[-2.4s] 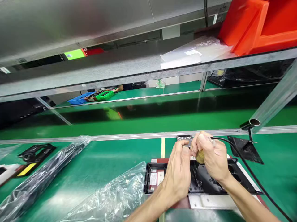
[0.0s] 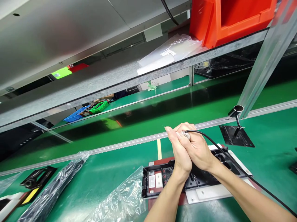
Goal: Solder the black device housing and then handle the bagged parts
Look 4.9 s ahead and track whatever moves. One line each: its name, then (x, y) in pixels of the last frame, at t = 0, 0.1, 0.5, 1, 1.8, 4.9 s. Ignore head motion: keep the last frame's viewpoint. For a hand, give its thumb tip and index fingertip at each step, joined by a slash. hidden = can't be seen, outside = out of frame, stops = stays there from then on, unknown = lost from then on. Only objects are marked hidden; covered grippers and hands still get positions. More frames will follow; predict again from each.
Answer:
right hand: (177, 133)/(174, 141) (177, 133)/(175, 142) (177, 133)/(176, 143) (178, 134)/(178, 143) stops

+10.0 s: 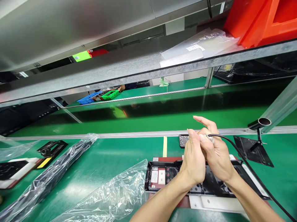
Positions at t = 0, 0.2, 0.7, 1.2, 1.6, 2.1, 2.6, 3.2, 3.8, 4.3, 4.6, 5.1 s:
left hand: (192, 130)/(214, 145) (185, 131)/(202, 142) (187, 183)/(188, 174) (197, 205)/(189, 175) (197, 205)/(189, 175) (197, 204)/(189, 175) (197, 202)/(189, 175) stops
right hand: (199, 135)/(197, 147) (200, 136)/(199, 148) (200, 137)/(203, 149) (200, 135)/(203, 148) (200, 135)/(205, 148) (201, 136)/(205, 149) stops

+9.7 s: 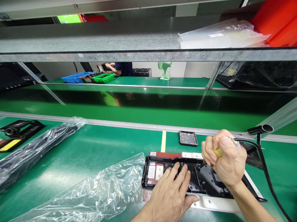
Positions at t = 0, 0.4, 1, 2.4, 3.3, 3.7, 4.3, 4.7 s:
yellow-handled soldering iron: (218, 152) (218, 152) (218, 152) (224, 156) (250, 146) (243, 152) (225, 155) (221, 153)
right hand: (220, 134)/(218, 149) (220, 135)/(218, 149) (219, 135)/(218, 150) (221, 139)/(221, 153) (263, 120)/(261, 142) (254, 129)/(251, 149) (225, 135)/(225, 153) (221, 134)/(222, 152)

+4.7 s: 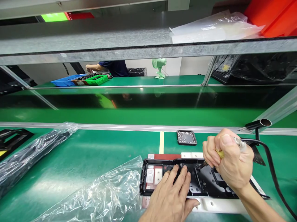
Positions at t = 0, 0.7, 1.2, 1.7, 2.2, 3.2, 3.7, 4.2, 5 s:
yellow-handled soldering iron: (221, 154) (219, 153) (218, 153) (219, 153) (222, 153) (278, 143) outside (281, 121) (281, 121)
left hand: (200, 202)/(190, 173) (200, 203)/(190, 173) (200, 203)/(190, 173) (200, 203)/(190, 173) (199, 202)/(190, 173) (196, 202)/(190, 173) (188, 195)/(187, 175) (192, 199)/(189, 175) (117, 187)/(118, 171)
right hand: (220, 134)/(222, 152) (217, 132)/(220, 152) (216, 133)/(219, 152) (216, 133)/(220, 151) (215, 139)/(224, 154) outside outside (276, 141)/(269, 146) (238, 172)/(234, 171)

